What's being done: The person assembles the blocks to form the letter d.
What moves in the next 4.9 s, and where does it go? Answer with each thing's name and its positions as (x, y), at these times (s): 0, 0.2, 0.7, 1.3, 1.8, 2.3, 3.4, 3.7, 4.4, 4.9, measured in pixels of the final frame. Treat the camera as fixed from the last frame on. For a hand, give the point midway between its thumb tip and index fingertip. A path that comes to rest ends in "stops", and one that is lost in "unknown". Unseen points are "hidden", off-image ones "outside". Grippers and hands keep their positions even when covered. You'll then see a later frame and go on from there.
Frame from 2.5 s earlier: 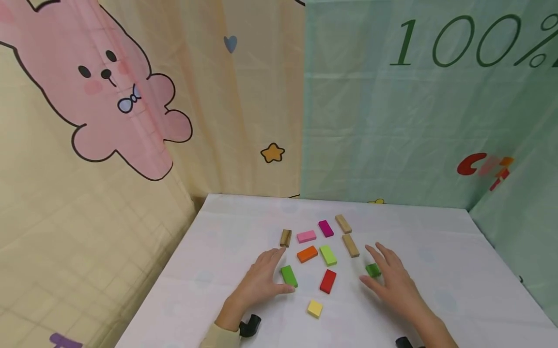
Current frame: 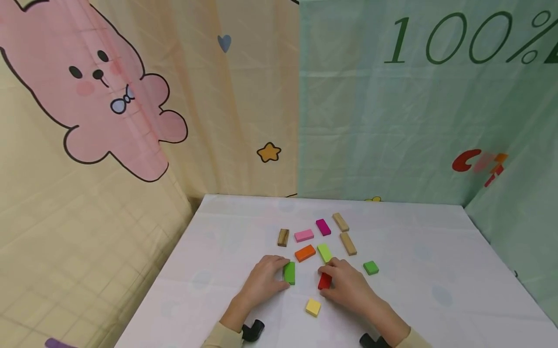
right hand: (318, 286) (318, 286) (318, 287) (317, 288) (324, 263) (339, 243) stops

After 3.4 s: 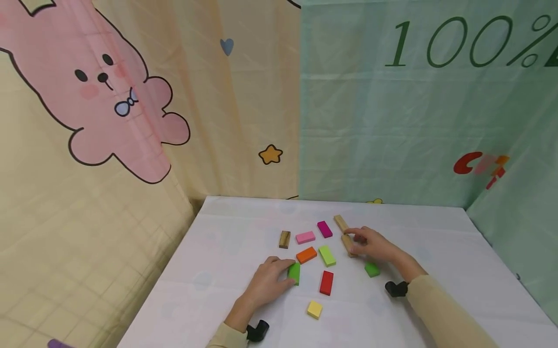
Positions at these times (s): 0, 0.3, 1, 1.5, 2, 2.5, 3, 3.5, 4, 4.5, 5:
long light wooden block: (348, 246) (348, 245) (350, 243) (348, 244) (347, 241) (350, 248) (351, 261) (351, 270) (351, 272) stops
right hand: (345, 243) (344, 245) (344, 244) (344, 245) (343, 243) (346, 249) (346, 260) (347, 268) (347, 270) (347, 270) (346, 275)

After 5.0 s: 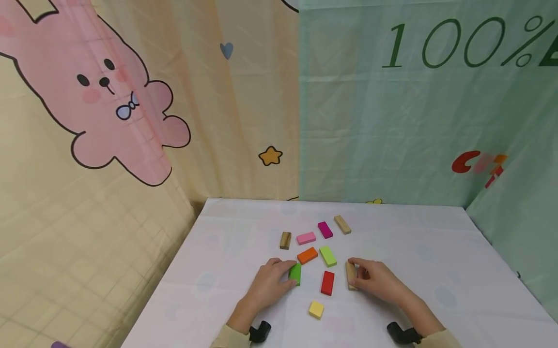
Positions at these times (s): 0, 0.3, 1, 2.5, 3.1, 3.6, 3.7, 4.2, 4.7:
left hand: (295, 274) (295, 274) (295, 274) (319, 279) (340, 294) (349, 304) (350, 305) (354, 305) unknown
right hand: (347, 274) (347, 275) (347, 275) (348, 226) (342, 224) (340, 224) (340, 223) (339, 224) (343, 227)

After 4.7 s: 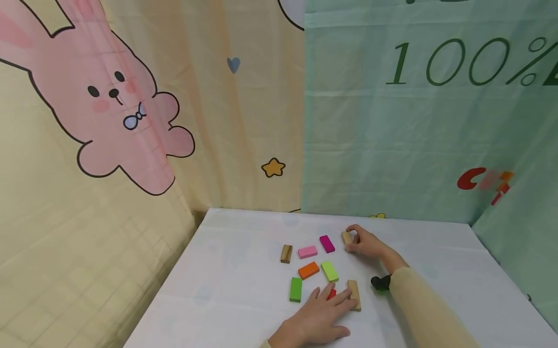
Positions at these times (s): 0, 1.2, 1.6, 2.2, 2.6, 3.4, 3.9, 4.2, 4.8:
long light wooden block: (347, 240) (350, 243) (353, 247) (353, 257) (352, 260) (351, 265) stops
right hand: (345, 240) (348, 239) (351, 243) (351, 252) (350, 257) (348, 262) (347, 263) (347, 263) (347, 269)

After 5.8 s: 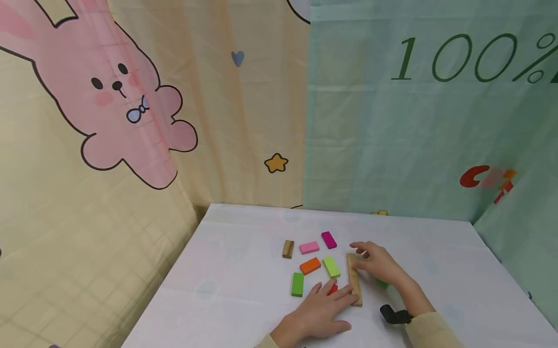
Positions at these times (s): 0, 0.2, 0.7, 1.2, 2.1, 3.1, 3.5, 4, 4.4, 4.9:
lime green block: (331, 267) (331, 267) (331, 267) (331, 267) (333, 261) (337, 246) (342, 240) (347, 240) (349, 242) (350, 245)
right hand: (350, 256) (346, 254) (332, 261) (329, 266) (330, 262) (336, 242) (342, 237) (348, 237) (350, 239) (351, 241)

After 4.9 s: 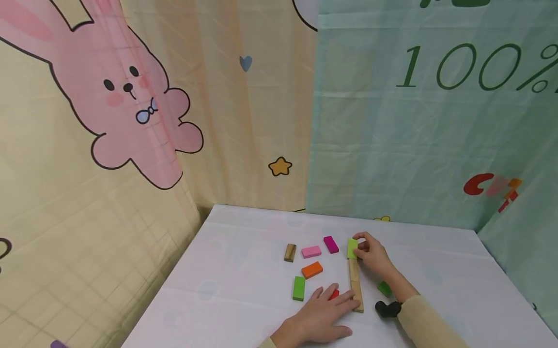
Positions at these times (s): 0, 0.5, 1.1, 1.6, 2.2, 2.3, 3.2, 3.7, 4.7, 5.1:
right hand: (353, 245) (354, 246) (353, 247) (353, 248) (352, 249) (352, 249) (352, 250) (353, 248) (343, 235) (334, 239)

